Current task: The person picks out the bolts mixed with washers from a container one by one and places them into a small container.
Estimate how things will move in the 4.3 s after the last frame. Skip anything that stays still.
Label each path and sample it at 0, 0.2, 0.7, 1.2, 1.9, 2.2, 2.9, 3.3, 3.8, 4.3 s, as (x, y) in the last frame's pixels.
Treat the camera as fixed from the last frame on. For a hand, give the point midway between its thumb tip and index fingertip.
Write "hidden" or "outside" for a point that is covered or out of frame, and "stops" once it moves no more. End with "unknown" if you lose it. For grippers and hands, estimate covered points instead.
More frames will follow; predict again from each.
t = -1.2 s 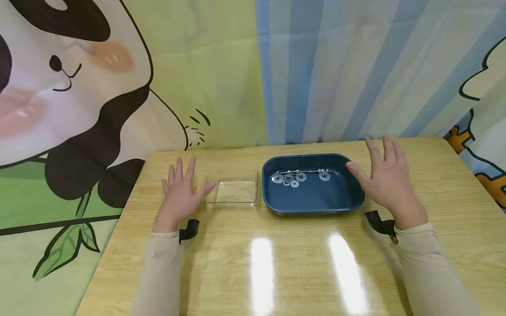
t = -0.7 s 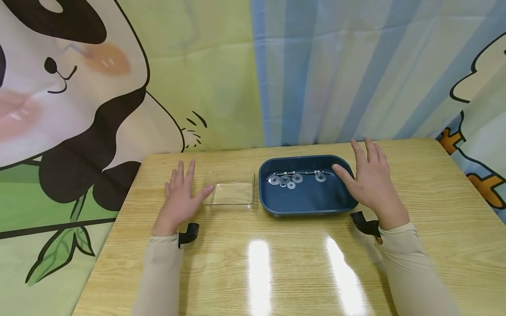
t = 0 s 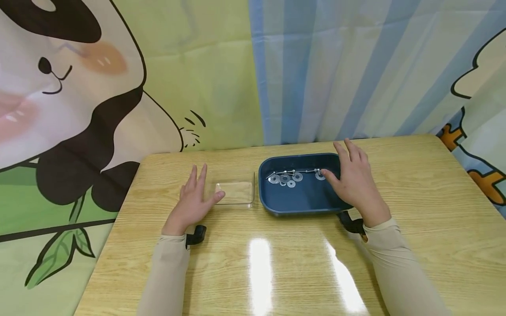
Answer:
right hand: (330, 157) (325, 158) (318, 164) (317, 168) (317, 174) stops

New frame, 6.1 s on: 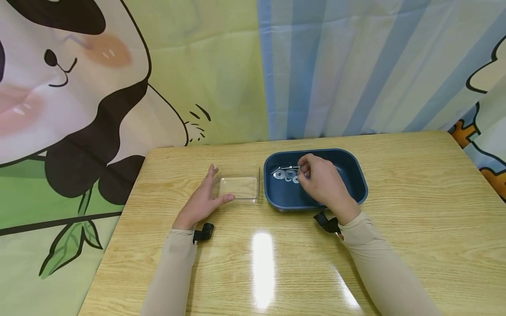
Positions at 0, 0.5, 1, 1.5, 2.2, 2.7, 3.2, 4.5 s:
short silver bolt: (301, 171) (291, 173) (280, 173) (268, 176) (259, 179) (254, 182) (253, 183) (240, 193)
right hand: (299, 169) (288, 172) (278, 174) (265, 177) (256, 181) (250, 186) (248, 187) (256, 182)

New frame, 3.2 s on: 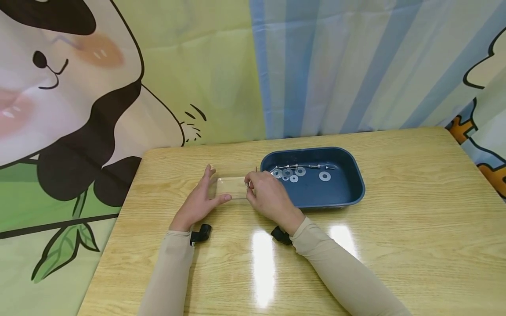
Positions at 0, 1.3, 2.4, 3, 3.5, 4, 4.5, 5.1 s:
short silver bolt: (248, 184) (234, 195) stops
right hand: (244, 187) (252, 182) (268, 174) (277, 169) (285, 166) (291, 165) (301, 160) (310, 155)

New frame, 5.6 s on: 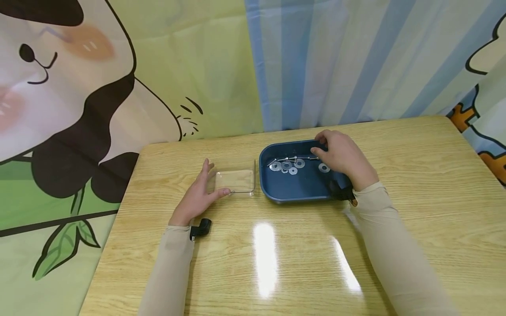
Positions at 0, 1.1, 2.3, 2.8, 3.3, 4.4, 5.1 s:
long silver bolt: (313, 158) (313, 158) (313, 161) (313, 162) (313, 163) (308, 158) (301, 158)
right hand: (312, 145) (311, 159) (317, 163) (317, 165) (317, 166) (310, 159) (302, 160)

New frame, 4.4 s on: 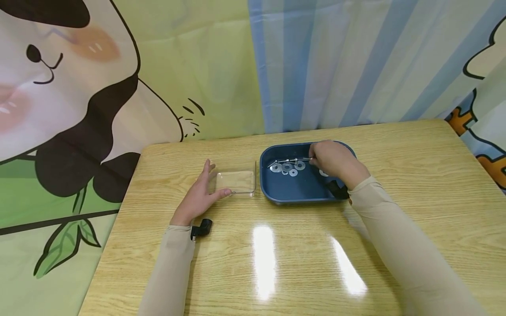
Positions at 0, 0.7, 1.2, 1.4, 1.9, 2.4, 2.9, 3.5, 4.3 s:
long silver bolt: (308, 159) (301, 160) (292, 163) (287, 164) (276, 168) (266, 172) (257, 177) (250, 180) (247, 184)
right hand: (310, 161) (303, 161) (293, 166) (288, 167) (276, 172) (265, 175) (256, 179) (249, 182) (245, 185)

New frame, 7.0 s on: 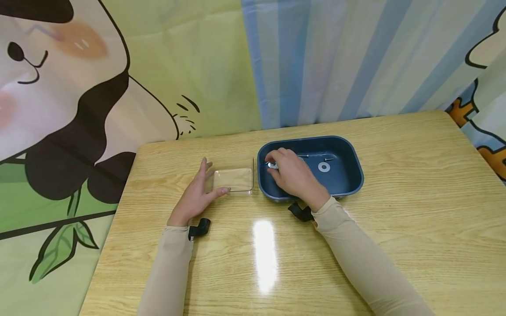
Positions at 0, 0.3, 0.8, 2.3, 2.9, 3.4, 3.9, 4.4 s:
silver bolt: (302, 156) hidden hidden hidden hidden hidden hidden (283, 160)
right hand: (265, 167) (268, 166) (273, 164) (291, 164) (293, 166) (293, 167) (289, 166) (284, 164)

